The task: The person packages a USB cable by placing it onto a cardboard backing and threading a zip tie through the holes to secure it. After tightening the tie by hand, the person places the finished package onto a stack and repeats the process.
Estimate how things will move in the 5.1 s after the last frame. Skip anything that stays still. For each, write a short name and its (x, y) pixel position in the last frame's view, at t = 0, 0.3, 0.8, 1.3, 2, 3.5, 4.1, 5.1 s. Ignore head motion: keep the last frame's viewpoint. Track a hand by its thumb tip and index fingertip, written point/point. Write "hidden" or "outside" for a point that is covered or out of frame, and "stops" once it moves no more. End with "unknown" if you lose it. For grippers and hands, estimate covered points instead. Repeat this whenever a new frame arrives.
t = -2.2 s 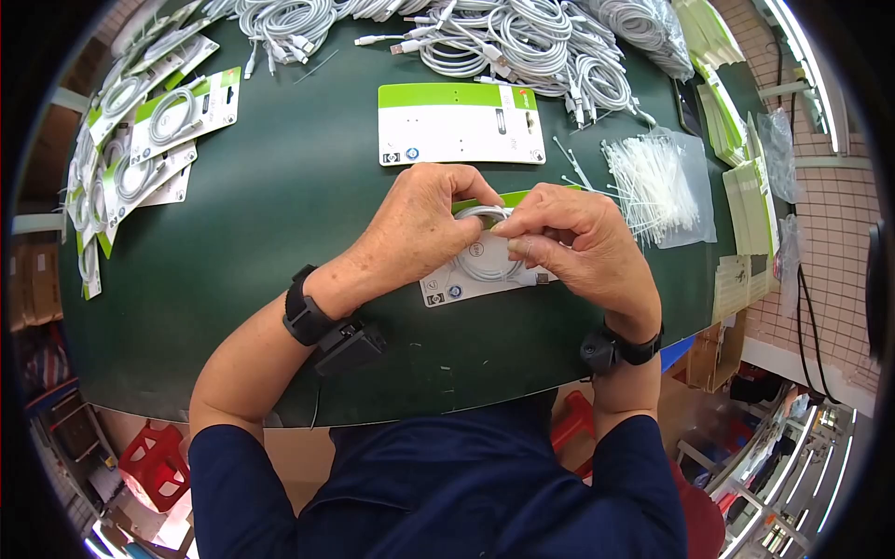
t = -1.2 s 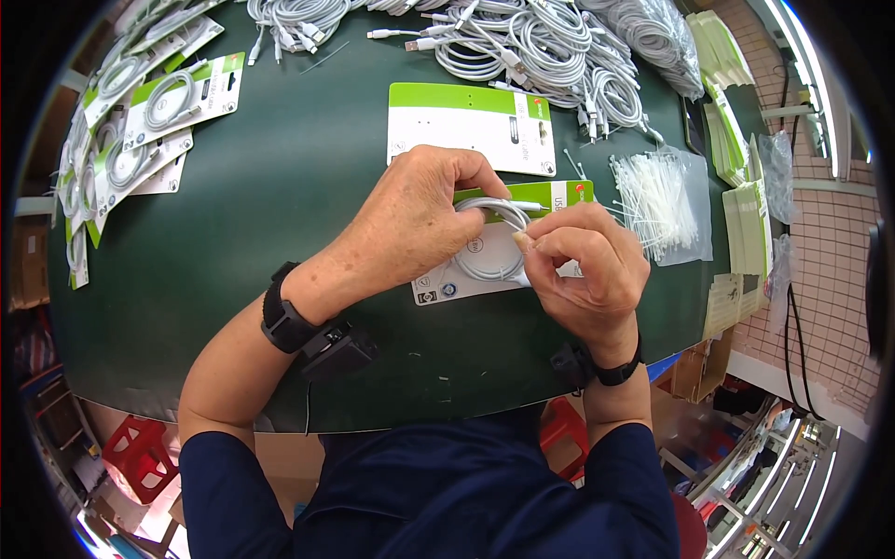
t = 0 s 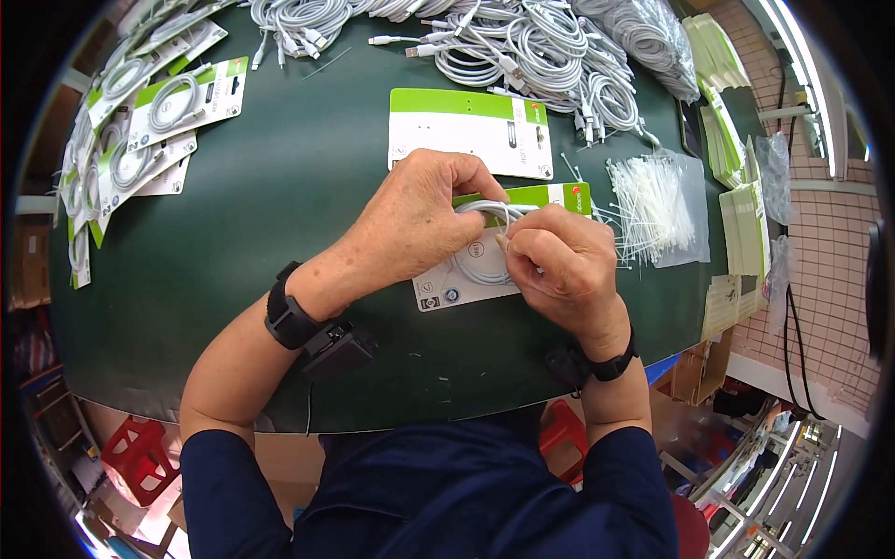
green and white backing card: (501, 246) (498, 242) (525, 245) (557, 235) (559, 262) (533, 263) (535, 252) (570, 257)
coiled white USB cable: (488, 243) (488, 238) (523, 235) (543, 227) (535, 270) (517, 267) (524, 259) (559, 270)
left hand: (472, 219)/(489, 205) (476, 212)/(489, 202) (507, 207)/(519, 197) (523, 202)/(536, 190) (503, 251)/(538, 244) (480, 261)/(517, 264) (483, 251)/(514, 256) (521, 263)/(540, 242)
right hand: (512, 243)/(524, 251) (518, 234)/(520, 239) (541, 222)/(533, 225) (654, 162)/(651, 145) (525, 236)/(524, 235) (499, 207)/(493, 211) (500, 226)/(498, 226) (523, 216)/(526, 217)

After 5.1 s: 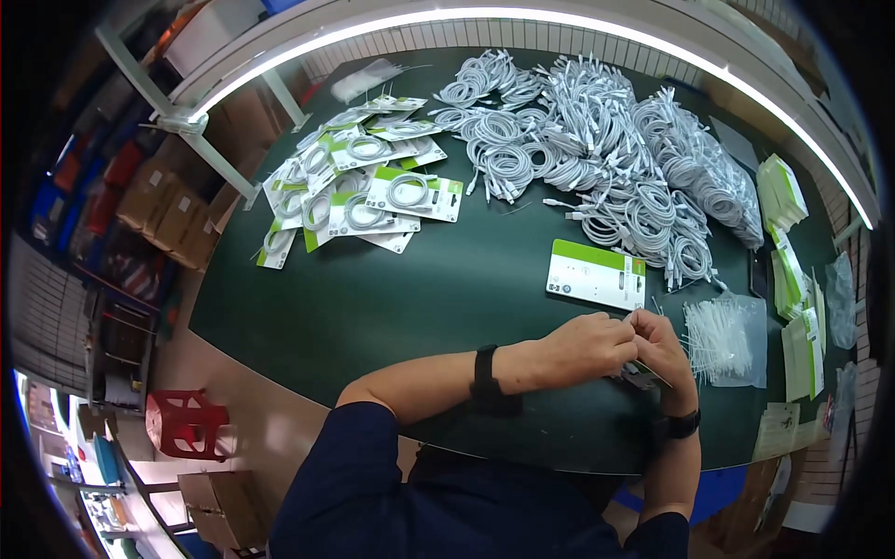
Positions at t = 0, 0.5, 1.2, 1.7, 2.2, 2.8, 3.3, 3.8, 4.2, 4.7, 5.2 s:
green and white backing card: (642, 370) (613, 363) (617, 369) (598, 365) (590, 373) (588, 377) (589, 372) (589, 371) (590, 369) (612, 374) (614, 303)
coiled white USB cable: (632, 376) (602, 360) (599, 361) (592, 359) (588, 363) hidden hidden hidden hidden hidden (596, 321)
white zip tie: hidden hidden (607, 326) (588, 326) (584, 324) (578, 334) (579, 322) (581, 322) (583, 320) (606, 325) hidden
left hand: (608, 370)/(622, 355) (589, 360)/(606, 341) (582, 363)/(603, 346) (574, 358)/(591, 346) (572, 368)/(595, 354) (578, 376)/(587, 368) (581, 369)/(595, 361) (581, 368)/(598, 357) (581, 367)/(598, 356) (591, 370)/(612, 356) (586, 310)/(587, 289)
right hand: (615, 341)/(617, 342) (602, 334)/(602, 337) (604, 337)/(604, 340) (590, 335)/(590, 338) (586, 342)/(588, 347) (584, 356)/(581, 356) (584, 346)/(581, 349) (585, 345)/(582, 348) (588, 344)/(585, 347) (607, 344)/(607, 346) (683, 297)/(668, 298)

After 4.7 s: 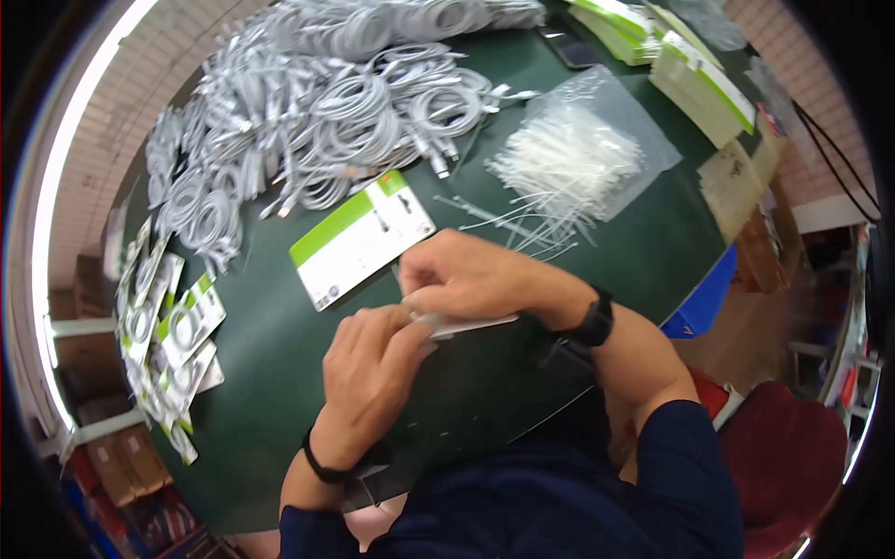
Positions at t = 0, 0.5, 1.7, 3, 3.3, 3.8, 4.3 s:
green and white backing card: (450, 328) (375, 266) (387, 273) (357, 291) (351, 293) (355, 291) (360, 300)
coiled white USB cable: hidden (373, 303) (386, 299) (355, 315) (346, 309) (351, 308) (358, 314)
left hand: (423, 345)/(423, 323) (352, 305)/(333, 283) (368, 287)/(359, 264) (340, 288)/(342, 262) (335, 285)/(338, 261) (338, 287)/(342, 261) (349, 291)/(352, 269)
right hand: (416, 303)/(422, 300) (446, 181)/(434, 193) (394, 289)/(388, 254) (548, 468)/(537, 470) (536, 483)/(522, 485) (522, 478)/(506, 480) (550, 478)/(533, 482)

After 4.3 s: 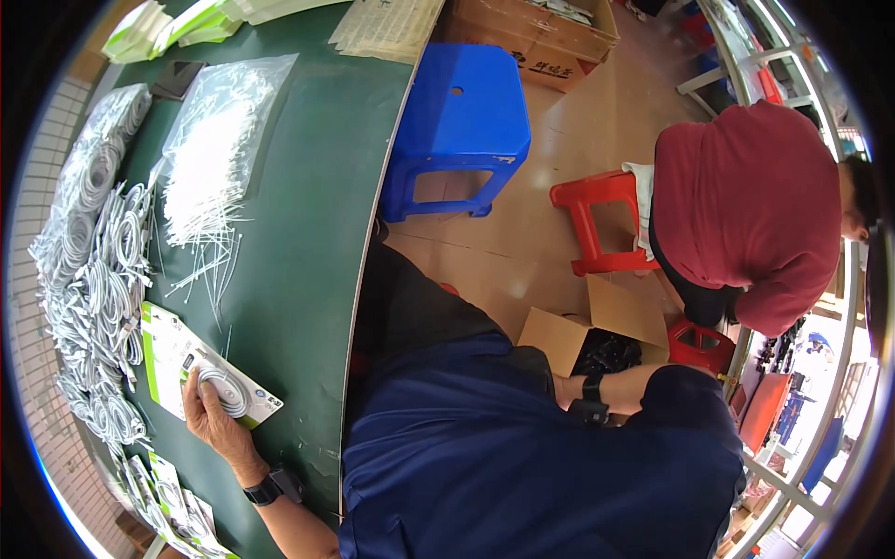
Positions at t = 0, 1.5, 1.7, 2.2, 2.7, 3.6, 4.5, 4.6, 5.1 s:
green and white backing card: (214, 382) (219, 360) (198, 357) (146, 375) (145, 364) (145, 332) (145, 384) (145, 389) (138, 395)
coiled white USB cable: (221, 391) (231, 380) (213, 371) (166, 384) (160, 371) (159, 339) (150, 382) (150, 387) (143, 394)
left hand: (200, 383)/(194, 367) (214, 374)/(204, 359) (197, 365)/(182, 351) (148, 380)/(132, 375) (142, 375)/(124, 370) (166, 353)/(168, 337) (149, 394)/(109, 406) (139, 401)/(114, 398) (135, 404)/(125, 390)
right hand: (519, 377)/(508, 392) (493, 285)/(518, 299) (368, 299)/(388, 310) (151, 371)/(142, 355) (145, 355)/(145, 340) (142, 322)/(140, 304) (156, 362)/(134, 340) (159, 365)/(139, 345) (133, 324)/(121, 310)

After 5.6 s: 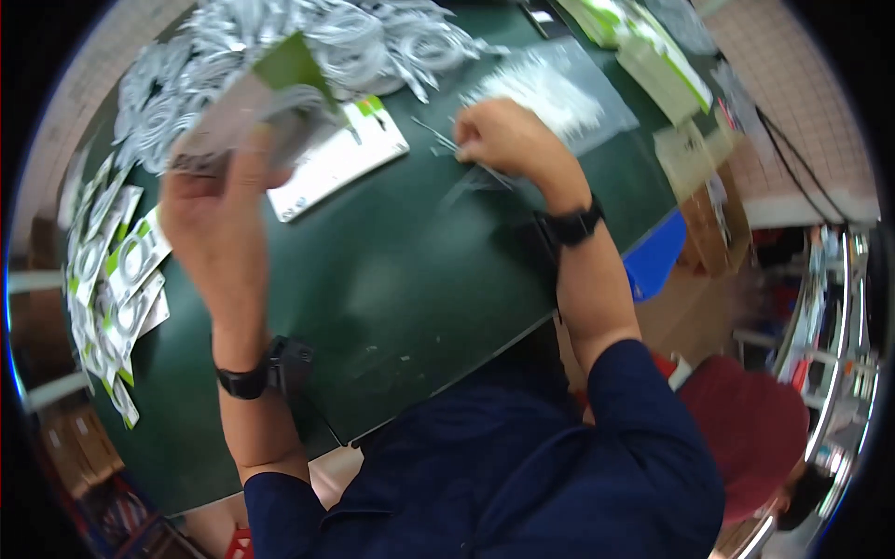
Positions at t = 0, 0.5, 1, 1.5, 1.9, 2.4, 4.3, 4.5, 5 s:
green and white backing card: (266, 119) (254, 129) (286, 156) (311, 143) (321, 142) (317, 143) (325, 153) stops
coiled white USB cable: (289, 123) (263, 123) hidden hidden hidden hidden hidden hidden hidden
white zip tie: hidden hidden (412, 97) (414, 118) (465, 142) (459, 166) (425, 141) (428, 140) (393, 177)
left hand: (256, 133)/(237, 115) (233, 135)/(226, 124) (290, 162)/(273, 141) (337, 172)/(313, 151) (340, 177)/(324, 156) (345, 176)/(324, 164) (359, 183)/(333, 173) (359, 183)/(334, 174) (371, 188)/(340, 174)
right hand: (464, 155)/(463, 140) (432, 121)/(428, 119) (420, 111)/(414, 109) (422, 117)/(421, 104) (439, 141)/(450, 129) (434, 168)/(449, 155) (425, 141)/(436, 127) (423, 142)/(435, 126) (399, 175)/(405, 162)

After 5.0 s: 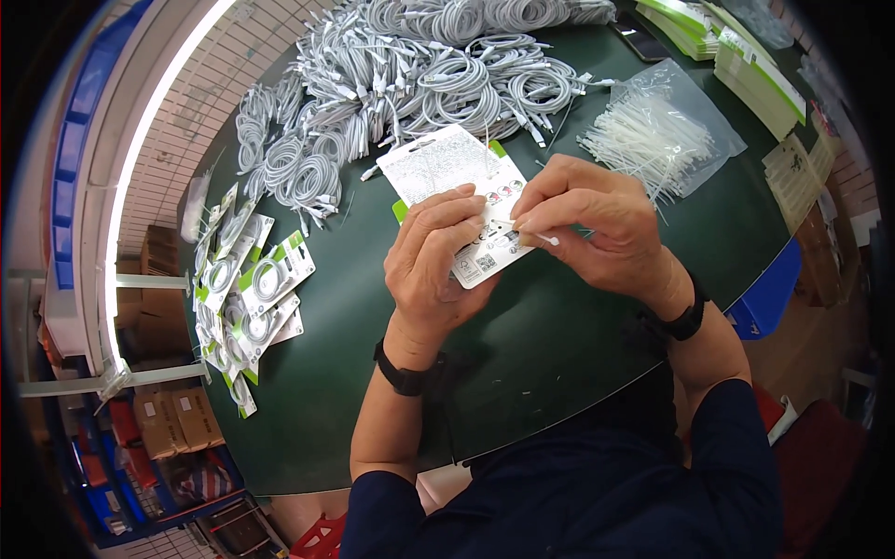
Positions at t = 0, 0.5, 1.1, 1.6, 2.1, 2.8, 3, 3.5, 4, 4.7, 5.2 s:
green and white backing card: (463, 204) (494, 262) (482, 231) (512, 242) (506, 225) (496, 225) (502, 226) (506, 231) (522, 241) stops
coiled white USB cable: hidden hidden (489, 229) (516, 242) (512, 225) (505, 224) (510, 225) (512, 226) (525, 237) stops
white zip tie: (526, 232) (562, 236) (512, 229) (534, 231) (533, 237) (516, 259) (521, 260) (528, 256) (533, 183) (514, 220) (518, 222)
left hand: (507, 235)/(477, 225) (517, 274)/(520, 269) (436, 201)/(445, 188) (486, 212)/(490, 193) (496, 221)/(481, 183) (478, 215)/(464, 179) (485, 213)/(471, 178) (492, 214)/(480, 177) (515, 219)/(507, 194) (501, 214)/(494, 187) (508, 215)/(497, 186)
right hand: (532, 228)/(536, 219) (549, 263)/(551, 247) (526, 224)/(516, 218) (527, 215)/(524, 217) (526, 224)/(535, 227) (510, 278)/(527, 275) (511, 276)/(532, 274) (517, 246)/(529, 249) (536, 183)/(532, 174) (533, 222)/(523, 219) (532, 225)/(528, 218)

